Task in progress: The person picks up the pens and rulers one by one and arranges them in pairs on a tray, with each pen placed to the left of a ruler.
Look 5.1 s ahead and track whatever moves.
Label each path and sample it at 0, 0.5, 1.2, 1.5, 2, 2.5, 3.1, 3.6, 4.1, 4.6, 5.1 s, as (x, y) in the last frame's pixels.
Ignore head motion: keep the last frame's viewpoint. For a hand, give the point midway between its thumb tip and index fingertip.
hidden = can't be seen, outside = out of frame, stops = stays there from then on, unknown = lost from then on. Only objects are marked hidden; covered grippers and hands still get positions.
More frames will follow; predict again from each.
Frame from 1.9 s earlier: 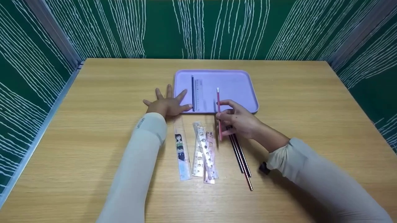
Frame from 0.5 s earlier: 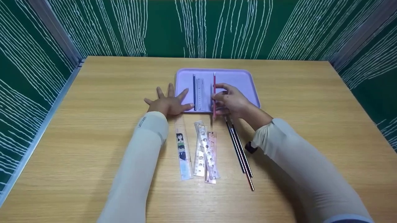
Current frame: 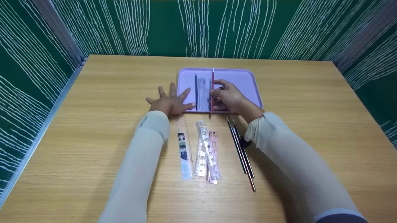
right hand: (219, 86) (218, 81) (217, 86) (215, 91) (215, 95) (216, 95) (217, 95) (217, 100) (217, 107) (213, 119) (213, 127)

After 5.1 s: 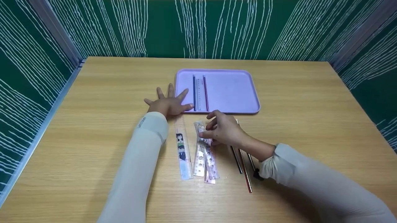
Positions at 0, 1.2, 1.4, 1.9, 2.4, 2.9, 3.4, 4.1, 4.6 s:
clear ruler with small purple prints: (207, 151) (208, 150) (209, 148) (210, 143) (210, 136) (212, 124) (216, 112) (215, 100) (215, 92)
pink stencil ruler: (210, 157) (210, 164) (210, 167) stops
right hand: (211, 127) (213, 132) (213, 131) (215, 124) (218, 124) (221, 117) (225, 104) (224, 92) (225, 85)

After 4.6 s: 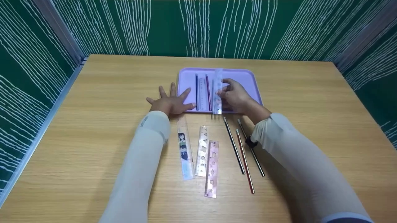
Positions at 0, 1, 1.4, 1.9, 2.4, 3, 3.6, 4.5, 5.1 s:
right hand: (227, 84) (227, 86) (226, 88) (225, 89) (226, 90) (237, 89) (250, 109) (253, 127) (256, 137)

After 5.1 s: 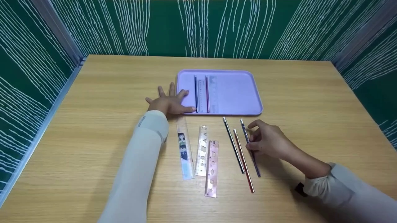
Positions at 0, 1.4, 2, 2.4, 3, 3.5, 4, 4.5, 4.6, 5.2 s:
dark blue striped pencil: (251, 147) (245, 131) (240, 128) (237, 125) (232, 113) (228, 102) (227, 96) (226, 92) (224, 92) (222, 92)
right hand: (255, 137) (249, 122) (244, 121) (241, 124) (238, 111) (234, 101) (234, 95) (232, 90) (230, 91) (228, 91)

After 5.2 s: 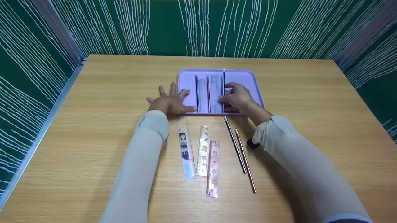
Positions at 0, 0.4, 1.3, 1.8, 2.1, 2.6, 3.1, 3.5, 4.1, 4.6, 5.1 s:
right hand: (229, 90) (228, 95) (228, 97) (225, 99) (223, 113) (225, 133) (224, 149) (222, 151) (222, 150) (224, 151) (226, 150)

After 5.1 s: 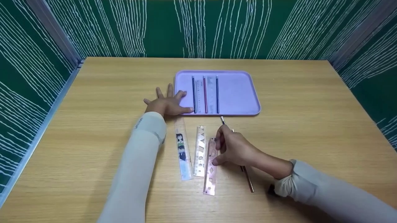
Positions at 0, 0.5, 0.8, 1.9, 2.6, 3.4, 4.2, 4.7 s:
pink stencil ruler: (211, 166) (211, 159) (210, 153) (221, 136) (224, 123) (232, 111) (236, 103) (234, 96)
right hand: (223, 150) (222, 140) (223, 135) (230, 123) (232, 119) (240, 112) (244, 104) (242, 96)

